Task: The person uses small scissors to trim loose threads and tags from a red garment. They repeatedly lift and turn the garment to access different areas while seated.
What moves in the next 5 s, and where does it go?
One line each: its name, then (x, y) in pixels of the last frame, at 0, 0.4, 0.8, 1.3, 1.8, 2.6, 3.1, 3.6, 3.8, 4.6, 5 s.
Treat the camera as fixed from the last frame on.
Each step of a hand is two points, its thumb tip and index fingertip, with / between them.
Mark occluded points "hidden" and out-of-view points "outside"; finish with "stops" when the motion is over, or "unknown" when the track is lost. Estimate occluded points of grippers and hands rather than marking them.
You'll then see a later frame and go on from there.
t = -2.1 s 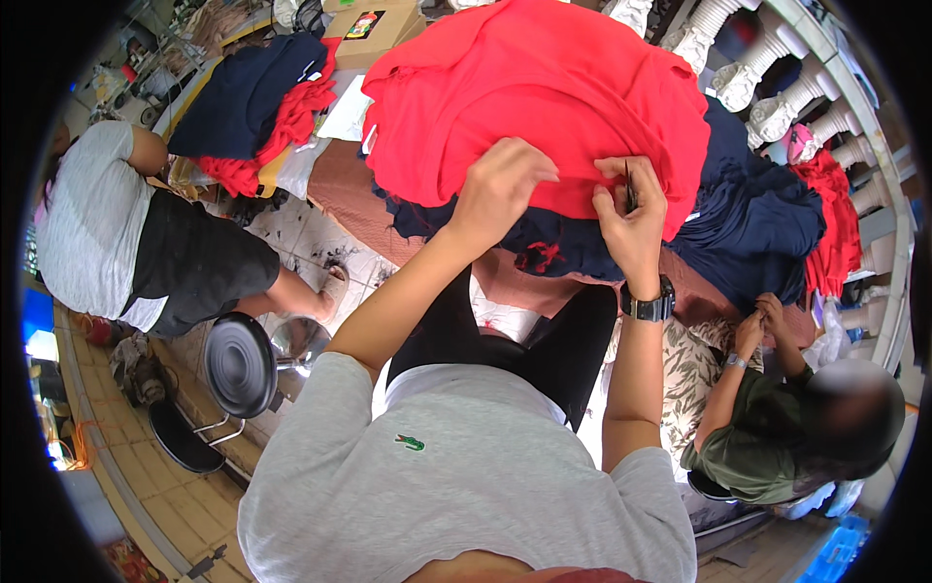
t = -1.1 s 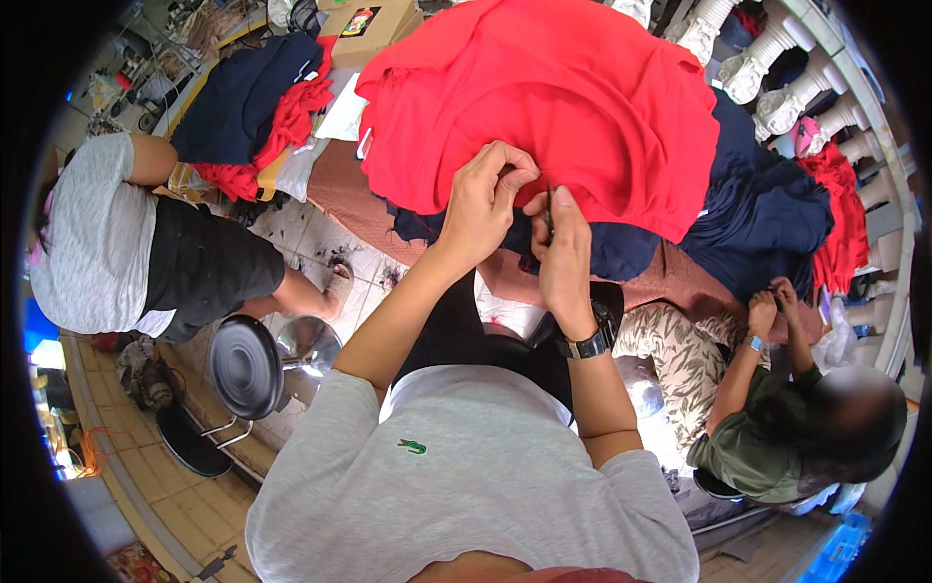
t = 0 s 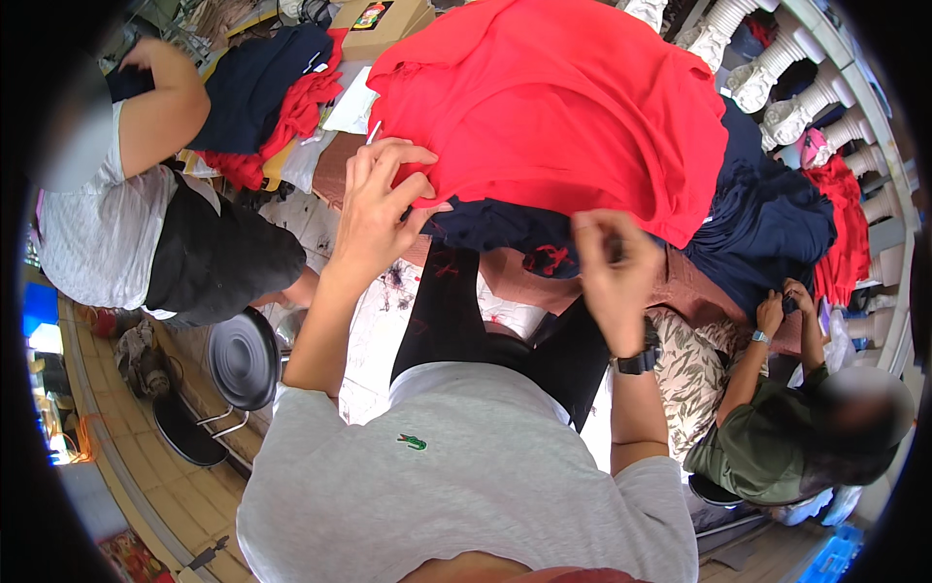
small black thread scissors: (613, 248) (577, 203) (573, 206) (536, 206) (592, 227) (681, 105) (522, 98) (524, 86) (489, 121) (460, 124) (521, 129)
left hand: (438, 206)/(422, 192) (523, 187)/(519, 166) (523, 178)/(519, 175) (521, 198)/(518, 193) (460, 212)/(459, 179) (420, 46)/(407, 39) (427, 67)/(427, 52) (446, 85)/(439, 87) (433, 85)/(436, 91) (435, 110)/(432, 113) (423, 183)/(419, 163)
right hand: (582, 218)/(583, 213) (551, 176)/(540, 198) (550, 183)/(539, 202) (548, 180)/(526, 219) (572, 197)/(582, 179) (657, 80)/(658, 77) (506, 90)/(502, 62) (490, 79)/(498, 66) (453, 102)/(461, 133) (463, 93)/(450, 135) (487, 109)/(492, 114)

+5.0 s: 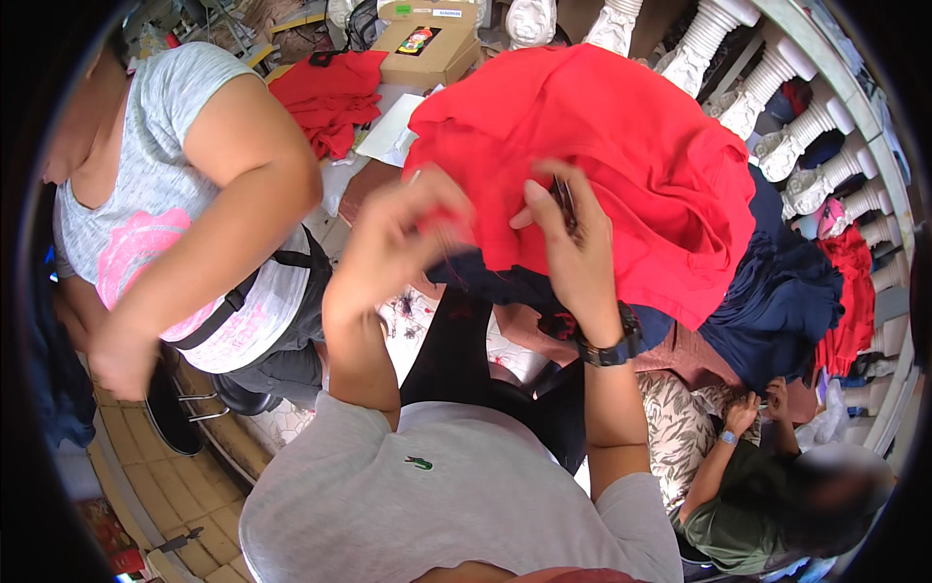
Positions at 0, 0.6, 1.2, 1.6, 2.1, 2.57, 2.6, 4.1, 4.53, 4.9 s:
red shirt: (582, 175) (573, 155) (607, 178) (600, 178) (609, 177) stops
small black thread scissors: (566, 207) (691, 191) (807, 182) (629, 182) (659, 210) (657, 220) (657, 219) (617, 230) (618, 233) (644, 235)
left hand: (464, 252)/(461, 230) (419, 36)/(407, 46) (472, 111)/(479, 65) (540, 146)/(547, 131) (588, 171)/(590, 158) (602, 176)/(599, 164) (602, 178)/(599, 165) (612, 193)/(606, 197) (610, 192)/(602, 196) (597, 201)/(585, 201)
right hand: (536, 184)/(539, 186) (651, 181)/(648, 173) (789, 165)/(797, 165) (595, 168)/(602, 151) (613, 187)/(615, 172) (614, 196)/(619, 179) (615, 196)/(620, 180) (625, 194)/(602, 228) (623, 195)/(604, 231) (620, 209)/(632, 196)

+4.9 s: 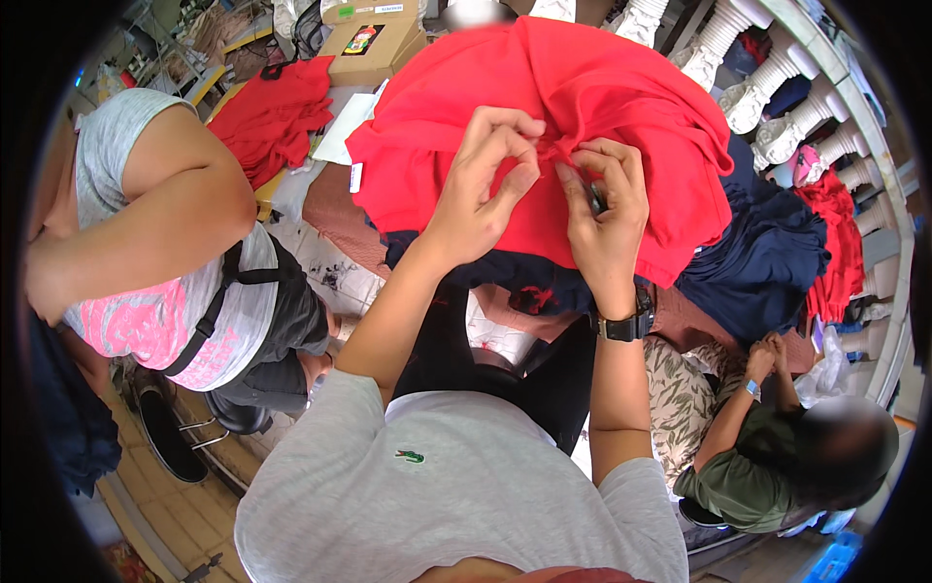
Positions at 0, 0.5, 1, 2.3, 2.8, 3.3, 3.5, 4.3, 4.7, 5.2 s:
small black thread scissors: (597, 195) (613, 195) (577, 201) (627, 175) (585, 198) (585, 178) (586, 186) (607, 182) (616, 185) (572, 186)
left hand: (539, 167)/(528, 170) (559, 155)/(557, 144) (563, 155)/(561, 154) (568, 151)/(568, 145) (574, 152)/(570, 155) (571, 146)/(567, 146) (574, 152)/(568, 152) (561, 144)/(554, 144) (564, 143)/(559, 144) (565, 152)/(560, 154)
right hand: (567, 173)/(578, 158) (580, 169)/(585, 157) (594, 176)/(562, 209) (594, 151)/(593, 150) (605, 182)/(567, 204) (601, 162)/(570, 191) (596, 162)/(573, 194) (580, 164)/(587, 151) (593, 162)/(590, 164) (581, 158)/(562, 190)

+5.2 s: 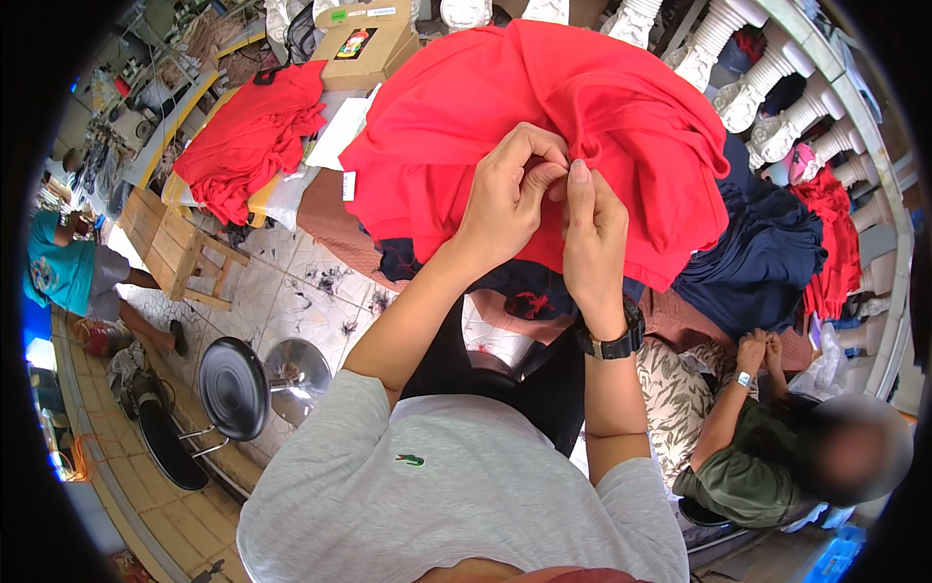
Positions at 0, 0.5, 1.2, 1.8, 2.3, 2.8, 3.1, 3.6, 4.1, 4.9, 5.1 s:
red shirt: (546, 143) (546, 144) (538, 149) (540, 148) (543, 154) (541, 150) (538, 150) (534, 153) (526, 146) stops
small black thread scissors: (566, 197) (628, 198) (634, 181) (632, 179) (636, 177) (639, 190) (542, 212) (623, 233) (624, 188) (620, 155) (623, 150)
left hand: (559, 162)/(554, 164) (523, 159)/(526, 163) (562, 170)/(552, 127) (525, 140)/(529, 140) (547, 157)/(533, 142) (529, 149)/(529, 159) (527, 156)/(528, 165) (464, 278)/(466, 269) (440, 142)/(424, 141) (513, 135)/(498, 99) (507, 145)/(489, 88)
right hand: (576, 168)/(556, 200) (578, 185)/(591, 187) (604, 157)/(606, 160) (603, 151)/(604, 157) (607, 153)/(605, 154) (618, 156)/(616, 159) (562, 186)/(527, 216) (625, 200)/(613, 216) (595, 163)/(600, 139) (580, 135)/(583, 123) (581, 140)/(586, 130)

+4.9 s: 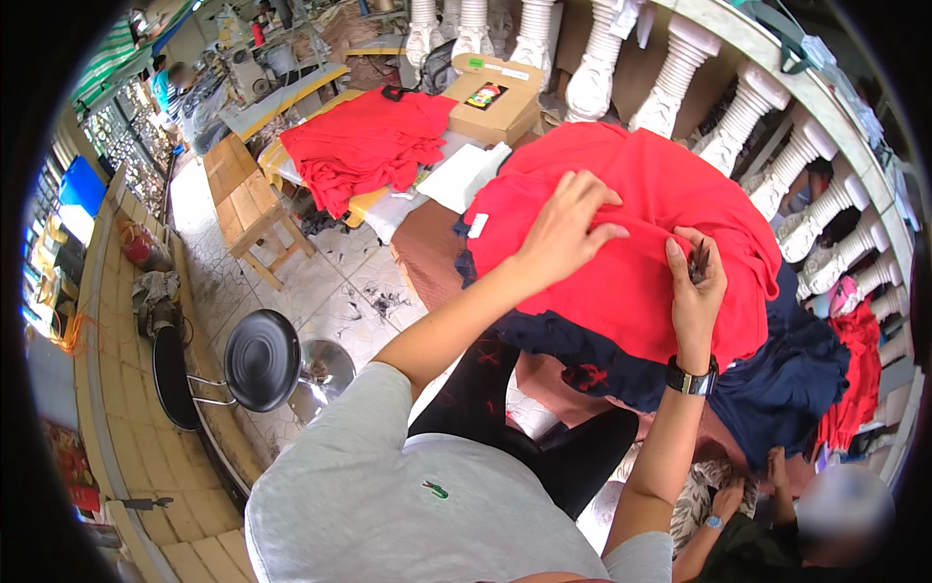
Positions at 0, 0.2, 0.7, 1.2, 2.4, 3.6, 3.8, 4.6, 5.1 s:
red shirt: (626, 240) (627, 242) (640, 245) (640, 243) (641, 243) (644, 242) (640, 246) (653, 255) (655, 258)
small black thread scissors: (698, 262) (700, 259) (694, 283) (693, 288) (618, 303) (693, 273) (707, 208) (799, 245) (751, 242)
left hand: (620, 227)/(617, 194) (614, 234)/(613, 183) (609, 244)/(616, 198) (611, 238)/(612, 232) (615, 246)/(612, 248) (655, 216)/(644, 205) (664, 205)/(654, 185) (667, 190)/(659, 198) (665, 194)/(650, 202)
right hand: (671, 240)/(675, 231) (670, 244)/(675, 237) (660, 268)/(674, 269) (660, 271)/(673, 272) (637, 275)/(598, 291) (671, 253)/(678, 232) (708, 196)/(711, 178) (785, 233)/(786, 232) (724, 222)/(713, 218)

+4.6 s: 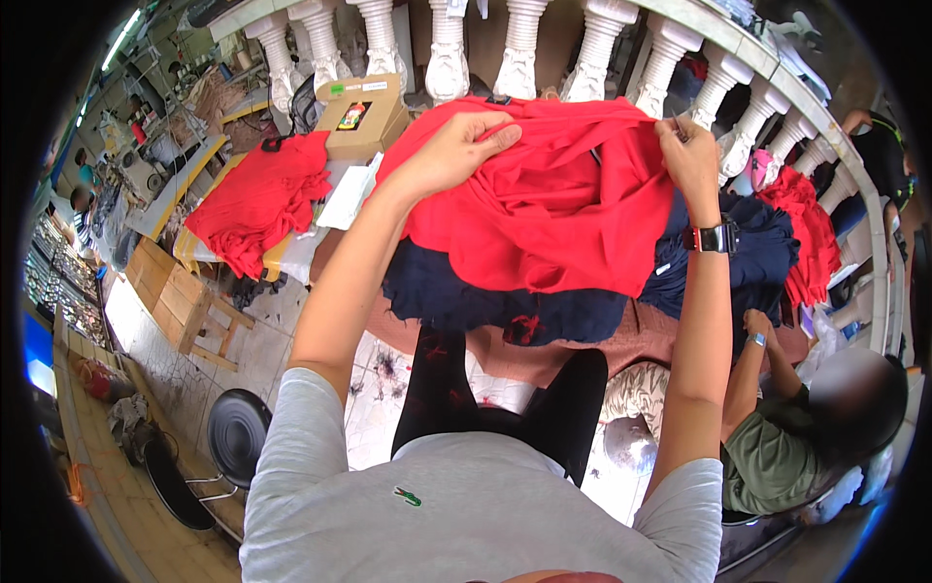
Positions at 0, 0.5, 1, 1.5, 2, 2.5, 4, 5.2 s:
small black thread scissors: (680, 134) (617, 145) (628, 173) (627, 195) (629, 198) (560, 238) (659, 291) (634, 276)
left hand: (520, 133)/(519, 144) (514, 137)/(508, 150) (576, 179)/(563, 154) (555, 183)/(552, 156) (547, 170)/(545, 165) (536, 176)/(536, 182) (380, 63)/(402, 45) (582, 241)/(590, 209)
right hand: (661, 128)/(664, 128) (581, 138)/(573, 140) (595, 157)/(596, 137) (598, 174)/(600, 149) (598, 178)/(601, 154) (568, 207)/(541, 238) (636, 266)/(638, 269) (606, 262)/(607, 256)

